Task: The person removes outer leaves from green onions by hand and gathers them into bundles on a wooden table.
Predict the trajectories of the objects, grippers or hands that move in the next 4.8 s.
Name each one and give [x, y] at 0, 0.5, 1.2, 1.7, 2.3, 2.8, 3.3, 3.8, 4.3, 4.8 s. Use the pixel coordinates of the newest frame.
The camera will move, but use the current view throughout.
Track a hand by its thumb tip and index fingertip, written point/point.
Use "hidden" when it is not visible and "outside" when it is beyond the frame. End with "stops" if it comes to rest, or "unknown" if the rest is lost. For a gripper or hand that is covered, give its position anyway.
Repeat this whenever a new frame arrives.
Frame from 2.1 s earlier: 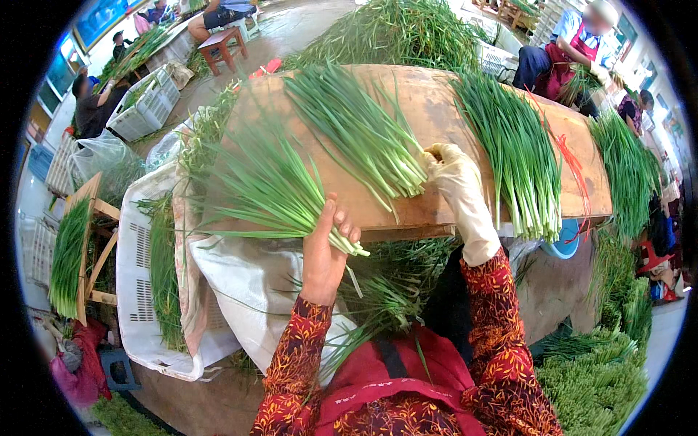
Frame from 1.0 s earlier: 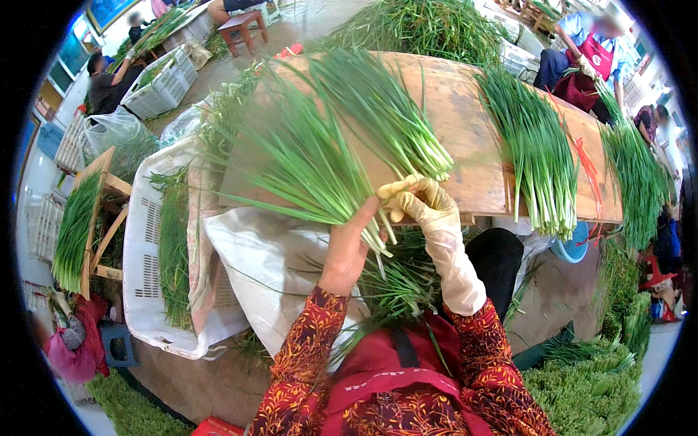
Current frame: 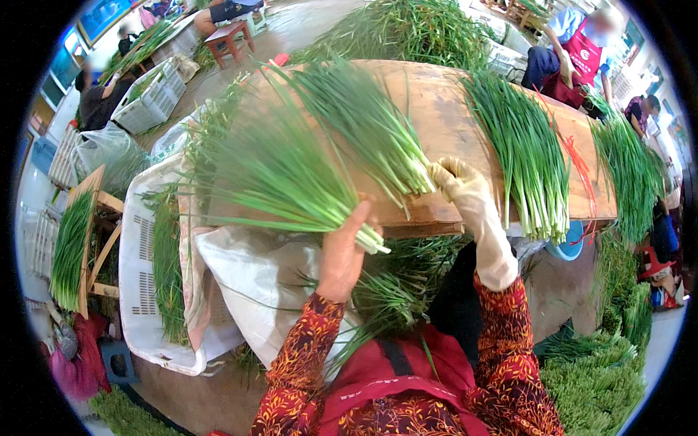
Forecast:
thick bunch of green onions: [292, 187] [278, 187] [292, 177] [288, 187] [285, 191] [288, 197] [244, 188] [282, 199] [304, 225] [304, 227]
left hand: [365, 206]/[365, 197] [348, 197]/[348, 188] [358, 210]/[358, 201] [349, 214]/[350, 204] [329, 224]/[331, 217] [337, 223]/[343, 206] [305, 193]/[305, 184] [352, 229]/[354, 212] [361, 265]/[365, 228] [371, 267]/[374, 244]
right hand: [432, 166]/[433, 167] [410, 188]/[411, 187] [374, 192]/[375, 188] [361, 197]/[352, 192] [342, 208]/[343, 210] [353, 224]/[342, 212] [412, 267]/[394, 263] [377, 270]/[376, 261] [373, 267]/[371, 263] [368, 255]/[359, 242]

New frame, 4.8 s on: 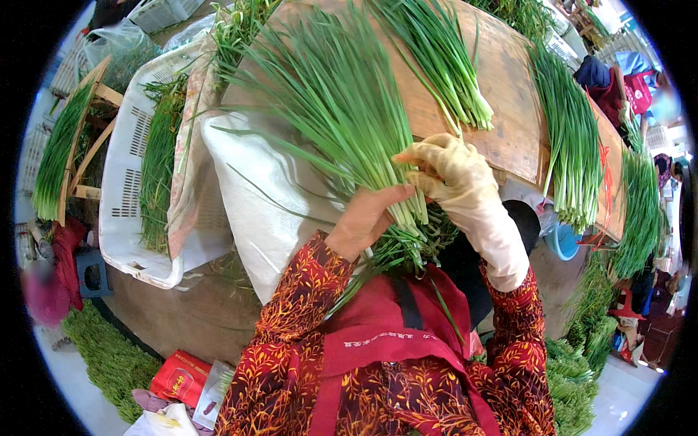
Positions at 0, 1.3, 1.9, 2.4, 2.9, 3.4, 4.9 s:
thick bunch of green onions: [344, 125] [344, 127] [339, 115] [339, 142] [479, 154] [623, 147] [575, 158]
left hand: [412, 190]/[417, 166] [391, 161]/[407, 151] [424, 188]/[432, 189] [422, 181]/[430, 172] [530, 261]/[514, 262] [629, 192]/[627, 190] [586, 115]/[571, 112]
right hand: [415, 175]/[408, 157] [460, 179]/[438, 135] [491, 176]/[466, 138] [488, 176]/[480, 144] [495, 285]/[492, 253] [595, 223]/[571, 239] [568, 196]/[553, 224]

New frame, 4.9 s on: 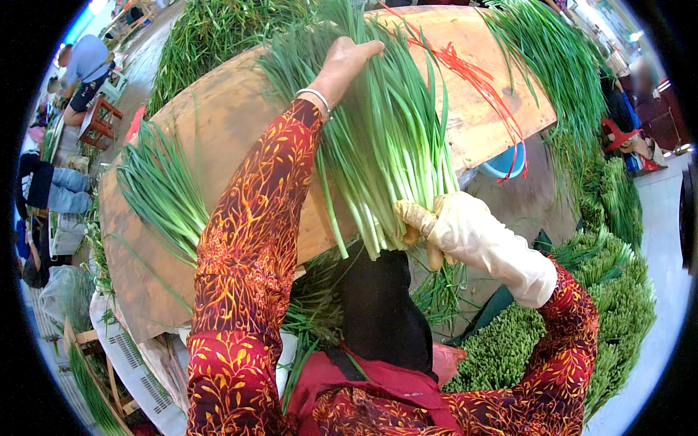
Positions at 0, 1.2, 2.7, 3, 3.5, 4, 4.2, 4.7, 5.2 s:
large pile of peeled green onions: [354, 147] [354, 147] [354, 147] [366, 125] [363, 125] [366, 122] [351, 125] [348, 132] [348, 132]
left hand: [381, 46]/[367, 61] [411, 149]/[430, 128] [349, 196]/[346, 161] [343, 149]/[305, 134] [381, 142]/[331, 124] [378, 137]/[339, 117] [354, 126]/[327, 115] [308, 253]/[299, 224] [256, 331]/[247, 320]
right hand: [399, 208]/[416, 240] [447, 138]/[441, 132] [411, 144]/[424, 123] [412, 122]/[418, 112] [394, 139]/[406, 103] [400, 128]/[404, 101] [408, 114]/[408, 111] [400, 188]/[392, 163] [223, 273]/[222, 246]

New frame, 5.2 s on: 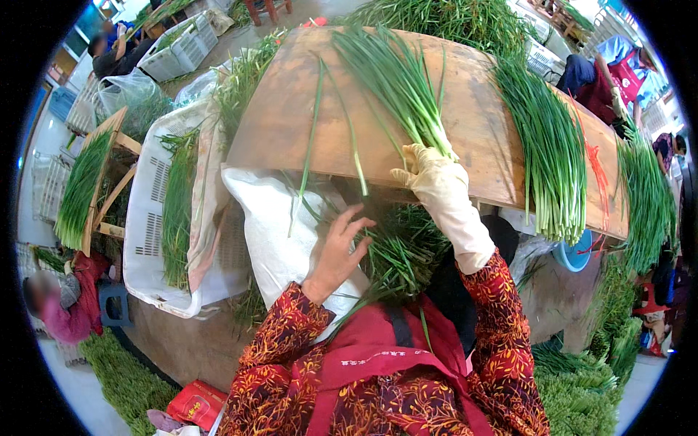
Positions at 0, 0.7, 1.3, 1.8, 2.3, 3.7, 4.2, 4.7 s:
thin bunch of green onions: hidden hidden [387, 136] [379, 150] [350, 178] [349, 165] [353, 169] [217, 147]
left hand: [368, 238]/[372, 223] [380, 187]/[384, 174] [390, 172]/[402, 162] [397, 186]/[404, 187] [341, 172]/[359, 179] [379, 208]/[375, 196] [373, 205]/[379, 198] [256, 149]/[266, 140]
right hand: [401, 168]/[412, 151] [414, 155]/[426, 148] [425, 189]/[410, 195] [402, 202]/[406, 200] [426, 266]/[428, 258] [386, 192]/[385, 193] [386, 194]/[388, 193] [406, 254]/[402, 243]

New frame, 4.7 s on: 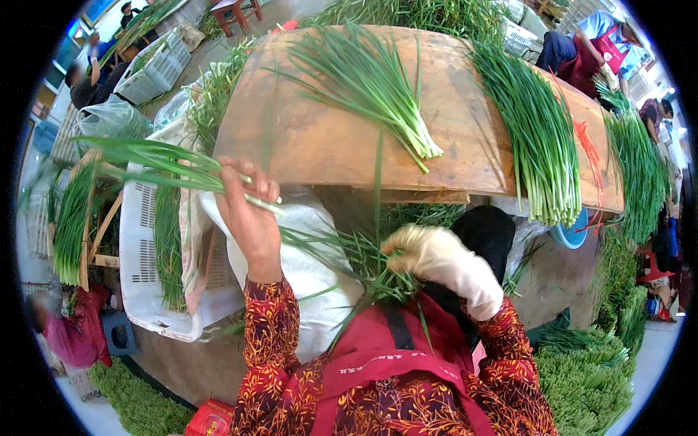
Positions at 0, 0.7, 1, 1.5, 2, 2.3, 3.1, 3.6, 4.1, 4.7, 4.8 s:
thin bunch of green onions: [191, 172] [321, 147] [330, 146] [331, 139] [334, 150] [330, 151] [325, 148] [329, 147] [265, 138] [320, 139] [320, 142]
left hand: [230, 169]/[239, 158] [376, 158]/[382, 155] [385, 154]/[385, 148] [380, 165]/[380, 159] [384, 177]/[383, 170] [377, 173]/[373, 169] [374, 174]/[377, 167] [364, 160]/[375, 155] [316, 144]/[331, 137] [365, 179]/[361, 168] [364, 178]/[358, 175]
right hand: [398, 255]/[393, 244] [416, 144]/[424, 138] [414, 152]/[422, 148] [403, 157]/[404, 154] [387, 152]/[386, 156] [390, 160]/[388, 156] [368, 156]/[367, 150] [409, 174]/[400, 169] [407, 209]/[409, 183] [374, 202]/[381, 191] [378, 204]/[385, 193]

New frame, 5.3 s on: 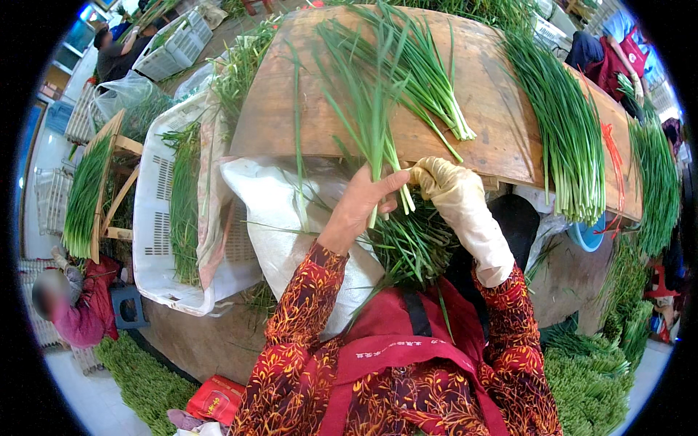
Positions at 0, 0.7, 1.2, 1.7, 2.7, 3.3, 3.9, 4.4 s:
thin bunch of green onions: [371, 125] [354, 143] [249, 117] [358, 128] [351, 107] [362, 104] [365, 109] [374, 119]
left hand: [407, 170]/[402, 164] [342, 188]/[361, 191] [295, 122]/[317, 109] [399, 155]/[412, 156] [404, 130]/[409, 123] [413, 129]/[413, 133] [410, 149]/[407, 156] [417, 171]/[416, 173]
right hand: [418, 172]/[419, 168] [473, 100]/[465, 93] [450, 199]/[454, 184] [435, 186]/[435, 184] [476, 133]/[456, 137] [461, 163]/[437, 177] [423, 180]/[430, 176] [413, 151]/[409, 148]

